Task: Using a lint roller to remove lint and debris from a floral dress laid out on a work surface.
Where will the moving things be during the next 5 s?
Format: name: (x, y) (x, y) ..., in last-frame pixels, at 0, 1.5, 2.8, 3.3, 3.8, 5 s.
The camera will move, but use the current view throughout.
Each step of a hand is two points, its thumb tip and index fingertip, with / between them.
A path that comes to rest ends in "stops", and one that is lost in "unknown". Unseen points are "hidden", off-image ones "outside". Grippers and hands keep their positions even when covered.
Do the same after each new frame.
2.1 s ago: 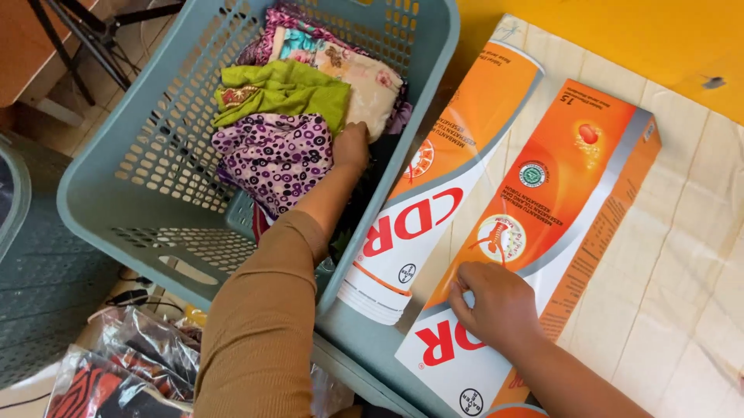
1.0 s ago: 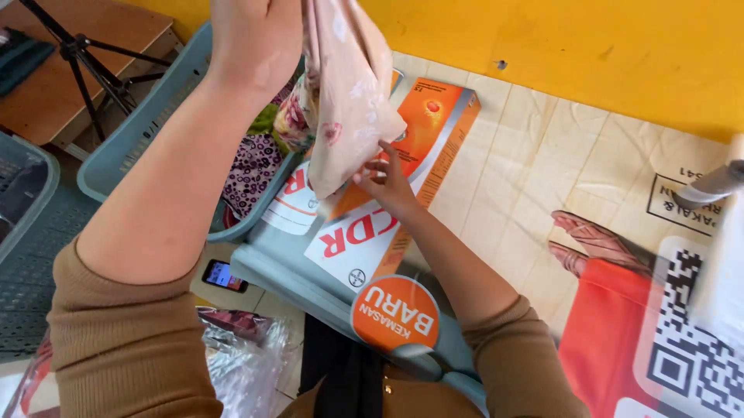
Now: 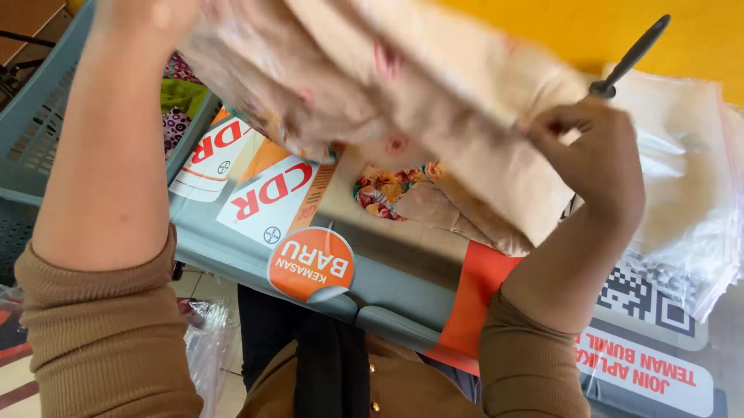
beige floral dress: (401, 99) (377, 252) (363, 210) (343, 138) (415, 202) (402, 254)
right hand: (526, 126)/(534, 133) (408, 175)/(404, 172) (450, 306)/(433, 293) (530, 126)/(524, 116) (456, 148)/(467, 130) (427, 168)/(419, 161)

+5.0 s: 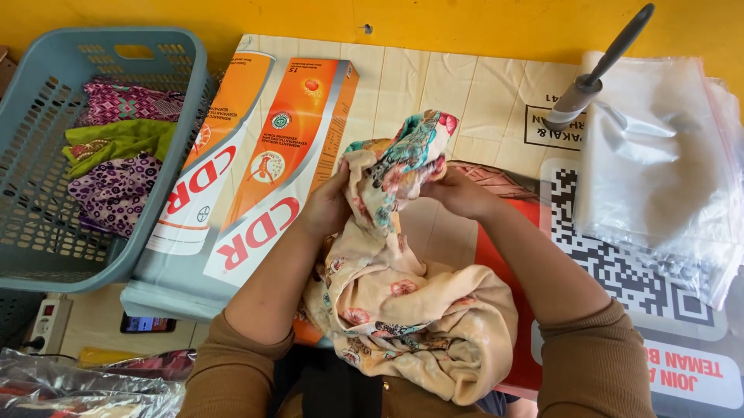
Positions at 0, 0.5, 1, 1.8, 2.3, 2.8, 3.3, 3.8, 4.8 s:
beige floral dress: (401, 279) (398, 263) (380, 253) (383, 244) (376, 235) (370, 225) (359, 219) (335, 219) (342, 208)
left hand: (344, 159)/(376, 155) (287, 157)/(295, 146) (266, 139)/(245, 119) (363, 218)/(341, 149) (331, 207)/(308, 156) (323, 209)/(301, 153) (298, 210)/(274, 145) (266, 186)/(228, 153) (291, 178)/(271, 152)
right hand: (414, 184)/(404, 177) (562, 120)/(544, 121) (439, 132)/(438, 108) (380, 160)/(372, 139) (401, 163)/(399, 138) (464, 115)/(456, 119) (436, 157)/(436, 140) (445, 129)/(455, 92) (397, 240)/(427, 174)

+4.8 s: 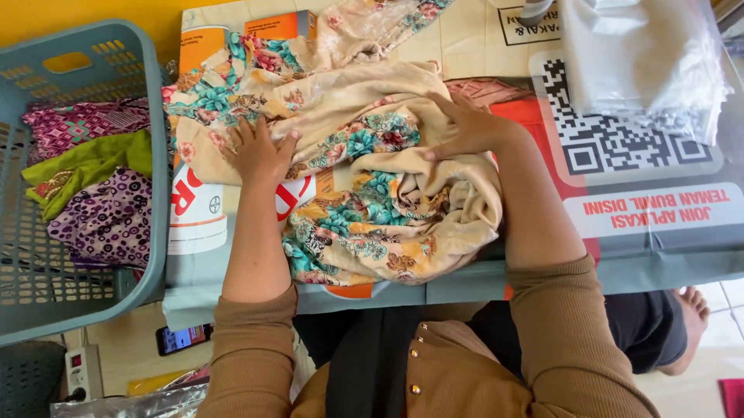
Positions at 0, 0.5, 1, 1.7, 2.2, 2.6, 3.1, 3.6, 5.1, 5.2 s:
beige floral dress: (355, 151) (352, 149) (343, 160) (345, 174) (345, 157) (353, 191) (343, 168) (340, 167) (333, 171) (333, 171)
gray lint roller: (537, 6) (537, 6) (537, 6) (537, 6) (537, 6) (537, 6) (537, 6) (537, 6) outside outside
left hand: (293, 137)/(262, 118) (332, 165)/(295, 113) (306, 151)/(300, 147) (311, 89)/(281, 95) (336, 121)/(285, 76) (310, 171)/(281, 125) (305, 148)/(281, 103) (370, 155)/(363, 157) (332, 138)/(274, 115) (333, 138)/(274, 115)
right hand: (422, 159)/(430, 91) (439, 112)/(453, 93) (445, 117)/(432, 111) (402, 155)/(384, 139) (406, 64)/(403, 45) (446, 42)/(450, 14) (494, 4)/outside (447, 40)/(449, 21) (441, 29)/(444, 17) (447, 26)/(450, 12)

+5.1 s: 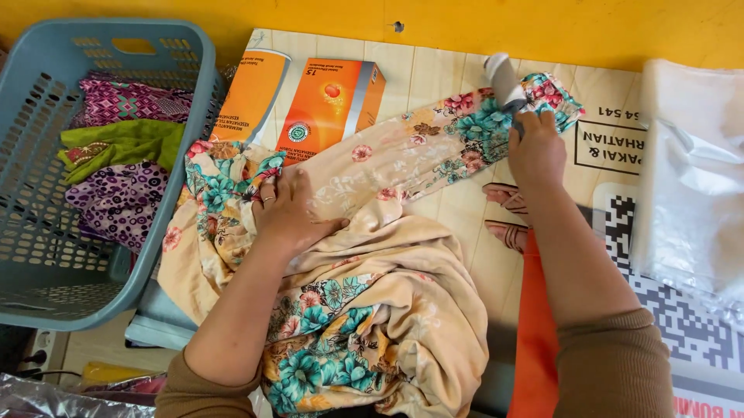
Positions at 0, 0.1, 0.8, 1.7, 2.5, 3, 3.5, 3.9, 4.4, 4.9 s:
gray lint roller: (506, 84) (508, 85) (412, 142) (517, 95) (399, 149) (459, 113) (516, 101) (491, 145) (451, 162) (412, 199)
left hand: (350, 221)/(301, 175) (351, 221)/(301, 174) (346, 222)/(328, 171) (356, 249)/(359, 184) (346, 248)/(313, 191) stops
right hand: (503, 135)/(511, 123) (511, 135)/(519, 122) (451, 183)/(447, 168) (513, 149)/(516, 135) (448, 182)/(445, 172) (481, 165)/(477, 153) (520, 157)/(522, 140) (512, 209)/(511, 189) (493, 212)/(487, 202) (465, 235)/(456, 224)

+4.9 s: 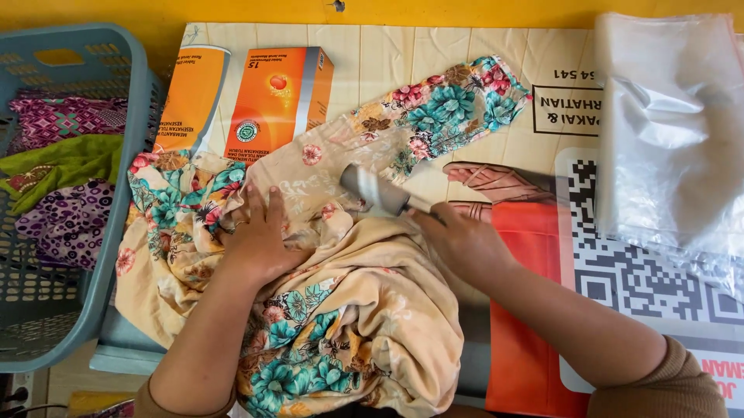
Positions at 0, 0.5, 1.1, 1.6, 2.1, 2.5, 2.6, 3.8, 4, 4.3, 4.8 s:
beige floral dress: (302, 267) (302, 267) (302, 267) (302, 267) (302, 267) (302, 267) (302, 267) (308, 259) (332, 264) (380, 285) (475, 260)
gray lint roller: (377, 190) (375, 188) (366, 195) (405, 143) (502, 89) (478, 93) (523, 69) (586, 41) stops
left hand: (313, 249)/(273, 193) (318, 249)/(280, 189) (314, 209)/(297, 174) (328, 224)/(295, 174) (329, 223)/(296, 176) (326, 223)/(297, 176) (325, 222)/(297, 175) (319, 226)/(314, 178) (347, 241)/(368, 201) (435, 260)/(445, 231) (415, 267)/(414, 239)
right hand: (433, 223)/(423, 212) (439, 217)/(426, 205) (433, 222)/(418, 210) (445, 204)/(448, 175) (509, 156)/(515, 133) (503, 158)/(496, 136) (537, 128)/(533, 109) (525, 32)/outside (394, 162)/(413, 113) (473, 191)/(454, 168) (697, 196)/(732, 150)

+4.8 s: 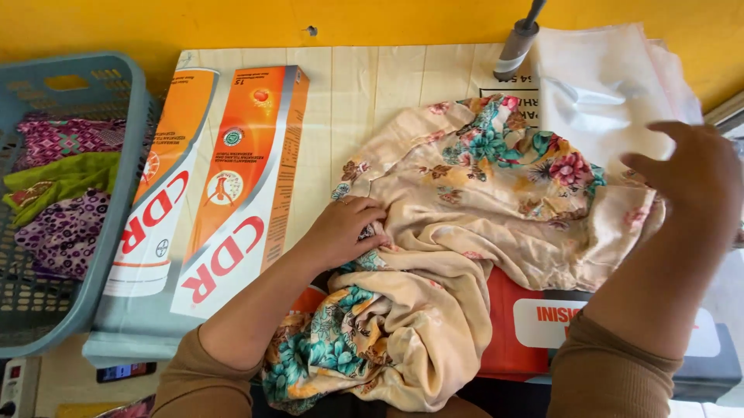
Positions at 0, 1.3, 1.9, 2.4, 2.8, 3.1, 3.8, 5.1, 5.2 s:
beige floral dress: (442, 238) (439, 230) (419, 215) (413, 208) (413, 200) (421, 204) stops
gray lint roller: (516, 49) (516, 49) (516, 49) (516, 49) (516, 49) (516, 49) (406, 129) (359, 102) (278, 89)
left hand: (383, 239)/(382, 216) (341, 209)/(332, 176) (226, 130)/(210, 121) (285, 150)/(253, 117) (248, 101)/(227, 90) (256, 106)/(228, 87) (352, 158)/(340, 126) (331, 162)/(338, 132) (283, 151)/(285, 126)
right hand: (622, 166)/(644, 125) (437, 167)/(440, 135) (448, 182)/(467, 134) (424, 155)/(429, 105) (424, 141)/(439, 90) (527, 38)/(575, 8) (420, 143)/(403, 116) (464, 135)/(463, 118) (464, 135)/(463, 118)

